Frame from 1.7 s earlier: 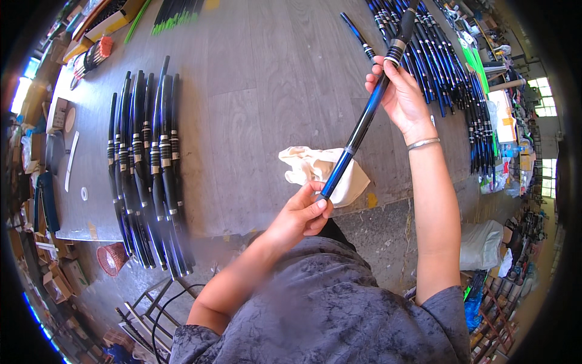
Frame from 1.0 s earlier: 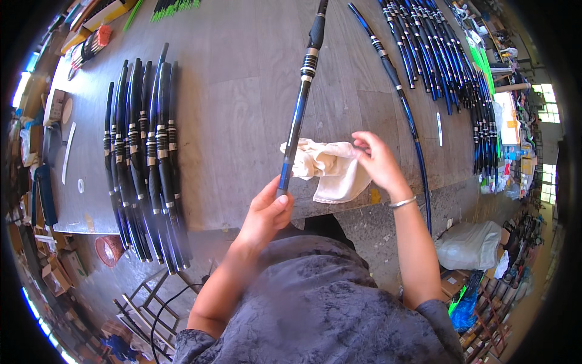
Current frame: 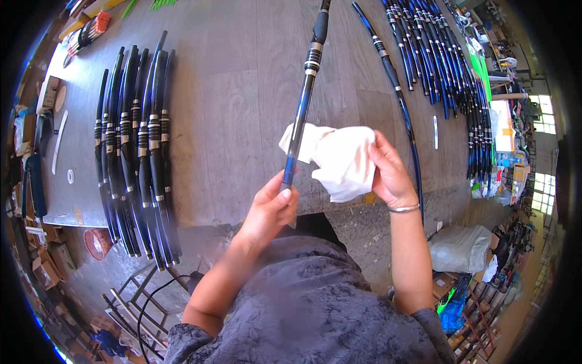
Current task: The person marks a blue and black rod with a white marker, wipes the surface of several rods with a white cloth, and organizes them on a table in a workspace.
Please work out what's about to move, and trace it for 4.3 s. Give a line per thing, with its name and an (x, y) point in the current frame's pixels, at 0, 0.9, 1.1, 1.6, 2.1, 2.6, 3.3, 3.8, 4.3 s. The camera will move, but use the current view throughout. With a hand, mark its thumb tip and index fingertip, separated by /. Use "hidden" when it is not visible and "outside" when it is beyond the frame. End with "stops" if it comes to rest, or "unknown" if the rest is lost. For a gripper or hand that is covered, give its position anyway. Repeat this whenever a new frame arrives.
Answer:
blue and black fishing rod: (309, 80) (288, 81) (293, 80) (308, 79) (298, 81) (292, 80) (299, 87) (292, 87) (299, 81)
white cloth: (338, 159) (341, 149) (350, 152) (339, 148) (352, 145) (350, 144) (351, 147) (352, 148) (384, 159)
left hand: (290, 190)/(296, 170) (276, 186)/(281, 166) unknown
right hand: (369, 146)/(360, 134) (391, 172)/(394, 176) (396, 178)/(402, 177) (350, 141)/(353, 137) (374, 131)/(380, 122) (369, 176)/(373, 170) (368, 155)/(373, 147) (361, 208)/(362, 196) (441, 155)/(431, 154)

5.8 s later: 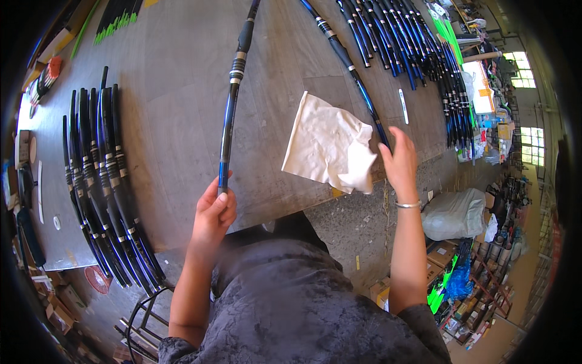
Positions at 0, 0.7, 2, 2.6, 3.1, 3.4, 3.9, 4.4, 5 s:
blue and black fishing rod: (235, 86) (267, 76) (261, 71) (256, 73) (244, 74) (259, 65) (366, 59) (413, 66) (456, 95)
white cloth: (329, 146) (338, 144) (284, 175) (283, 176) (293, 173) (298, 168) (300, 146) stops
left hand: (226, 194)/(231, 173) (253, 193)/(261, 170) (249, 204)/(261, 176) (237, 205)/(261, 178) (226, 205)/(254, 178) (238, 203)/(262, 174) (335, 179)/(341, 155) (398, 179)/(387, 140) (378, 147)/(376, 127)
right hand: (384, 144)/(390, 131) (370, 115)/(360, 113) (272, 194)/(257, 185) (287, 169)/(275, 160) (292, 170)/(293, 150) (297, 154)/(306, 132) (350, 109)/(345, 103) (400, 108)/(393, 100) (451, 133)/(450, 132)

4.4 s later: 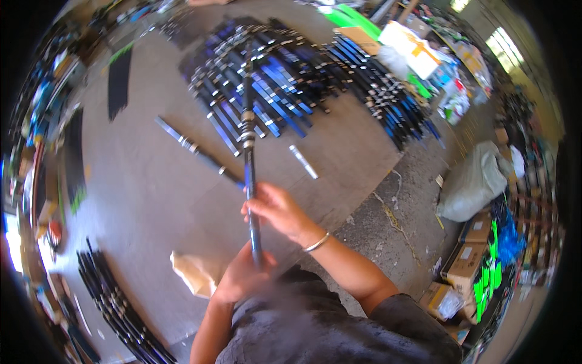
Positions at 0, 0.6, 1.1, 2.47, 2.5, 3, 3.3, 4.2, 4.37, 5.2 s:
blue and black fishing rod: (248, 141) (367, 94) (399, 78) hidden hidden hidden hidden hidden hidden hidden
blue and black fishing rod: (229, 175) (229, 175) (229, 175) (247, 191) (247, 191) (237, 209) (211, 225) (193, 243) (196, 242) (219, 220)
left hand: (271, 278)/(261, 235) (264, 240)/(259, 219) (234, 249)/(226, 234) (242, 252)/(237, 239) (241, 251)/(236, 238) (205, 182)/(215, 183) (168, 198)/(186, 205) (153, 213)/(167, 221) (157, 213)/(171, 224) (123, 229)/(140, 213)
right hand: (249, 204)/(245, 195) (382, 145)/(382, 143) (426, 114)/(427, 106) (334, 257)/(343, 250) (335, 259)/(344, 254) (338, 289)/(343, 287) (330, 297)/(341, 295) (357, 296)/(368, 295) (353, 301)/(366, 300) (311, 238)/(324, 225)

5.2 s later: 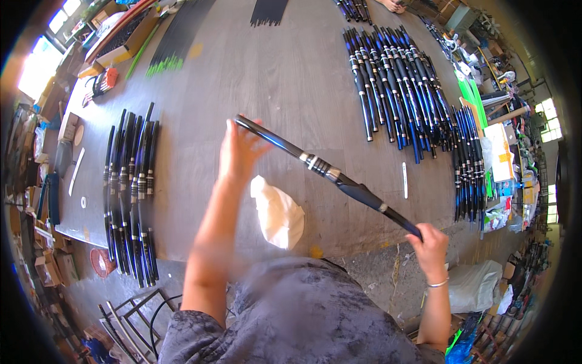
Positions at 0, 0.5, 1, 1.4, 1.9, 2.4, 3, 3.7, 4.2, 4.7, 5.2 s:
white cloth: (277, 215) (277, 215) (277, 215) (277, 215) (277, 215) (277, 215) (272, 214) (303, 195) (305, 192) (303, 194) (274, 210)
blue and black fishing rod: (338, 178) (416, 191) (388, 107) (362, 111) (353, 114) (242, 115) (243, 129) (242, 130) (236, 135) (261, 121) (263, 115)
left hand: (244, 122)/(264, 122) (285, 202)/(295, 193) (315, 220)/(326, 204) (320, 230)/(318, 212) (318, 225)/(321, 206) (237, 213)/(237, 195) (239, 220)/(239, 204) (237, 218)/(238, 204) (234, 220)/(234, 206) (253, 217)/(253, 201) (264, 216)/(259, 198)
right hand: (405, 235)/(418, 230) (520, 191)/(547, 194) (383, 122)/(367, 108) (373, 100)/(358, 96) (360, 106)/(346, 104) (301, 208)/(302, 201) (265, 208)/(280, 208) (333, 173)/(329, 171) (326, 162)/(331, 154) (307, 163)/(311, 167) (277, 207)/(267, 200)

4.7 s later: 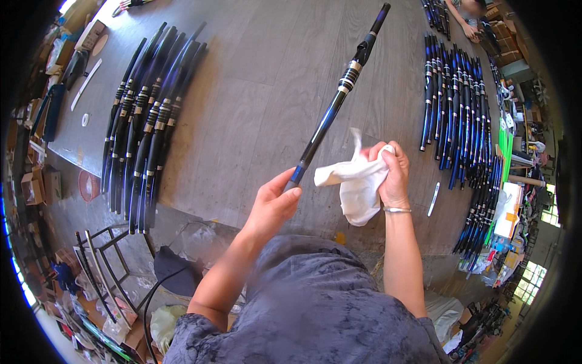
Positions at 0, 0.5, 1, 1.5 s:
white cloth: (358, 182) (328, 191) (324, 199) (332, 202)
blue and black fishing rod: (345, 88) (353, 83) (358, 91) (369, 95)
left hand: (300, 190)/(301, 169) (316, 194)/(312, 170) (320, 198)/(316, 174) (323, 202)/(322, 179)
right hand: (377, 153)/(377, 158) (337, 191)/(332, 180) (329, 194)/(322, 180) (338, 195)/(332, 184)

